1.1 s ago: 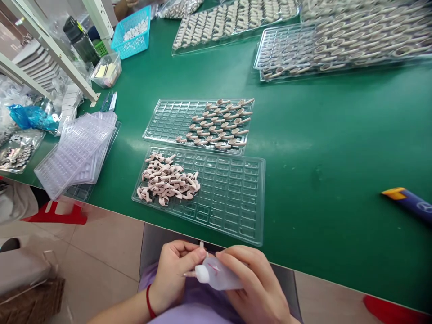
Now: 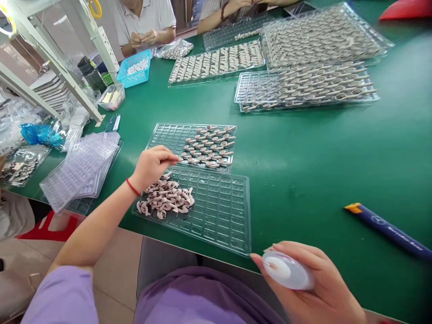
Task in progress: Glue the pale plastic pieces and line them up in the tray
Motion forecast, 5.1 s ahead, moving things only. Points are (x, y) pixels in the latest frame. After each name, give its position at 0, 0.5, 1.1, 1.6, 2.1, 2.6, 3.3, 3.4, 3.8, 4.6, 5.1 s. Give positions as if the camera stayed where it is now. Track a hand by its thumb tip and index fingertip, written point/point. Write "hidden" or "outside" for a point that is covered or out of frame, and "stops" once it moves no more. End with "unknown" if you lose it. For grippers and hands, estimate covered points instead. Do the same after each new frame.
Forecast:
translucent glue bottle: (288, 271) (291, 270) (289, 270) (294, 276) (255, 278) (248, 276) (253, 294) (253, 294) (252, 294) (226, 289) (224, 284)
pale plastic earbud shell: (180, 159) (180, 150) stops
pale plastic earbud shell: hidden hidden (183, 199) (206, 216) (221, 265) (197, 247) (196, 243) (196, 243) (196, 243) (206, 263) (205, 259)
left hand: (175, 161)/(180, 163) (174, 149)/(178, 150) (179, 201)/(183, 200) (206, 221)/(214, 217) (226, 298)/(216, 266) (189, 254)/(198, 248) (187, 250)/(197, 247) (188, 250)/(198, 248) (187, 249)/(200, 247) (210, 264)/(210, 275) (211, 263)/(209, 274)
right hand: (257, 258)/(272, 250) (260, 259)/(273, 250) (258, 258)/(273, 251) (260, 264)/(277, 256) (229, 270)/(237, 258) (238, 278)/(241, 252) (243, 289)/(239, 271) (244, 289)/(239, 271) (244, 290)/(238, 271) (234, 278)/(219, 267) (231, 274)/(219, 263)

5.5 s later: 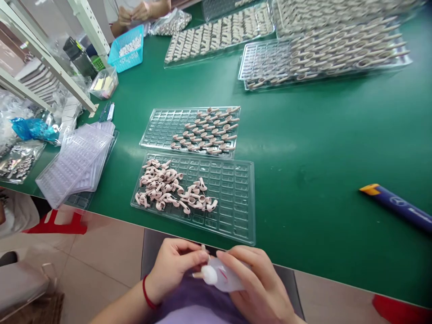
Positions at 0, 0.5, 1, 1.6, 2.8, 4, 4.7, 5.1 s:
translucent glue bottle: (223, 274) (256, 253) (259, 250) (284, 253) (259, 225) (253, 277) (250, 279) (248, 279)
pale plastic earbud shell: (205, 251) (173, 135) (180, 127) (180, 130) stops
pale plastic earbud shell: hidden hidden hidden (188, 191) (235, 217) (189, 234) stops
left hand: (212, 259)/(210, 264) (168, 138)/(173, 137) (183, 126)/(181, 125) (193, 189)/(183, 190) (240, 219)/(228, 213) (197, 242)/(194, 235) (184, 239)/(190, 238) (185, 238)/(190, 237)
right hand: (237, 266)/(220, 260) (243, 244)/(240, 229) (244, 243)/(243, 229) (254, 243)/(265, 232) (236, 218)/(243, 207) (243, 277)/(243, 252) (243, 278)/(237, 254) (238, 275)/(230, 251)

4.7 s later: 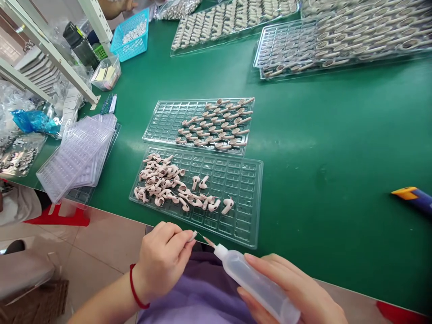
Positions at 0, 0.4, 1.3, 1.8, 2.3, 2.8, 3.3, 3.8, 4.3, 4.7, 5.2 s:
translucent glue bottle: (258, 284) (256, 284) (248, 296) (232, 284) (232, 282) (295, 276) (299, 277) (300, 276) (307, 274) (274, 274) (259, 281)
pale plastic earbud shell: (194, 235) (194, 234) (205, 256) (209, 254) (210, 253) (166, 155) (168, 137) (172, 135) stops
pale plastic earbud shell: (195, 182) (195, 182) (195, 182) (195, 182) (195, 182) (195, 182) (195, 182) (195, 182) (193, 182) (195, 236) (189, 233)
left hand: (186, 238)/(193, 237) (187, 237)/(193, 236) (213, 264)/(210, 265) (216, 254)/(217, 262) (219, 251)/(217, 260) (167, 154)/(166, 155) (164, 136)/(169, 137) (196, 183)/(193, 176) (186, 180)/(192, 183) (199, 243)/(198, 237) (182, 235)/(188, 232)
right hand: (249, 281)/(245, 257) (244, 278)/(237, 254) (235, 275)/(232, 259) (236, 265)/(224, 259) (236, 265)/(224, 259) (261, 253)/(276, 244) (264, 254)/(279, 244) (262, 253)/(280, 245) (262, 251)/(279, 242) (255, 273)/(279, 256) (250, 279)/(249, 257)

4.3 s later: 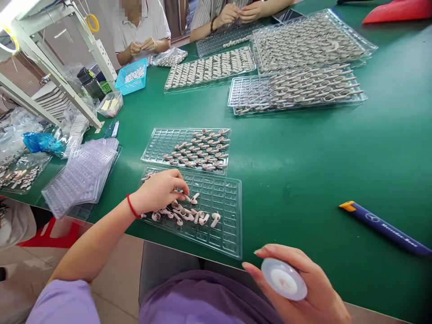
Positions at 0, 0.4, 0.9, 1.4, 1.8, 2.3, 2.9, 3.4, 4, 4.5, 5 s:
translucent glue bottle: (284, 279) (258, 281) (248, 290) (240, 290) (238, 289) (242, 295) (223, 291) (222, 289) (286, 275) (288, 271) (289, 268)
pale plastic earbud shell: (187, 198) (190, 246) (185, 244) (186, 244) (187, 244) (196, 265) (201, 264) (202, 263) (197, 254) (167, 147) (169, 149)
left hand: (183, 197)/(187, 199) (194, 255)/(194, 250) (180, 249)/(185, 246) (180, 250)/(187, 248) (181, 250)/(188, 248) (198, 271)/(198, 267) (209, 263)/(211, 275) (212, 265)/(211, 275) (200, 255)/(198, 254) (165, 148)/(168, 149) (170, 151)/(171, 150)
right hand: (249, 261)/(260, 251) (245, 283)/(260, 263) (242, 289)/(238, 267) (235, 290)/(227, 264) (233, 288)/(226, 261) (238, 294)/(230, 265) (227, 278)/(218, 268) (229, 278)/(218, 268) (253, 263)/(267, 251) unknown

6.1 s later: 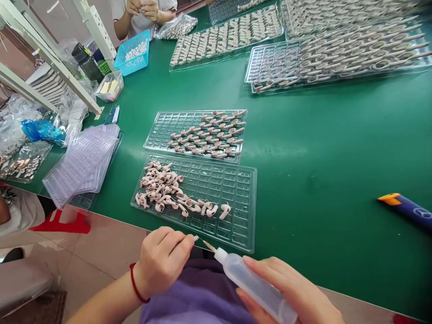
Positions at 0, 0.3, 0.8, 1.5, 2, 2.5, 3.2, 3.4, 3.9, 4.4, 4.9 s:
translucent glue bottle: (257, 286) (255, 286) (253, 286) (234, 291) (228, 281) (227, 279) (307, 260) (264, 256) (268, 255) (301, 260) (299, 258)
pale plastic earbud shell: (195, 238) (195, 237) (195, 237) (205, 259) (208, 257) (207, 255) (191, 195) (191, 185) (189, 114) (185, 132) (185, 132)
pale plastic earbud shell: hidden hidden hidden hidden hidden hidden hidden hidden (202, 205) (202, 205) (199, 215)
left hand: (188, 241)/(195, 238) (188, 240)/(194, 238) (188, 240)/(196, 238) (212, 264)/(212, 269) (213, 259)/(212, 264) (216, 258)/(213, 265) (192, 202)/(190, 202) (189, 187)/(189, 187) (185, 116)/(192, 119) (206, 147)/(204, 150) (212, 215)/(203, 210)
right hand: (249, 283)/(242, 260) (247, 285)/(239, 260) (245, 284)/(237, 257) (240, 276)/(228, 264) (240, 269)/(222, 263) (239, 270)/(222, 264) (273, 250)/(283, 239) (260, 248)/(253, 235) (262, 248)/(253, 233) (272, 251)/(275, 238) (273, 249)/(278, 239)

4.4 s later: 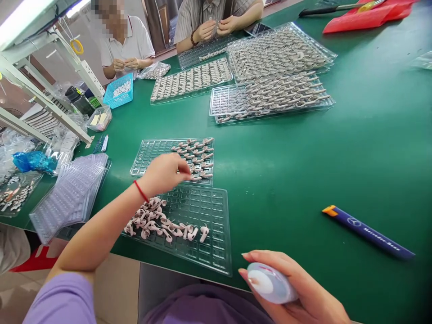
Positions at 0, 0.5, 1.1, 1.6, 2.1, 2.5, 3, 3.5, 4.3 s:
translucent glue bottle: (271, 283) (271, 282) (244, 303) (250, 310) (239, 319) (237, 318) (246, 322) (215, 321) (213, 312)
pale plastic earbud shell: (193, 233) (193, 232) (184, 267) (186, 268) (183, 269) (182, 269) (182, 269) (196, 291) (196, 285)
pale plastic earbud shell: (187, 231) (184, 242) (179, 258) (179, 254) stops
left hand: (185, 175)/(185, 177) (197, 241)/(189, 236) (179, 273)/(185, 267) (179, 273)/(184, 266) (176, 274)/(181, 270) (175, 275)/(181, 270) (175, 275)/(181, 271) (200, 292)/(200, 301) (202, 289)/(199, 296)
right hand: (249, 276)/(249, 262) (250, 274)/(252, 262) (238, 307)/(238, 285) (244, 313)/(240, 288) (234, 316)/(224, 296) (233, 318)/(222, 296) (242, 320)/(230, 296) (226, 302)/(206, 294) (224, 298)/(205, 291)

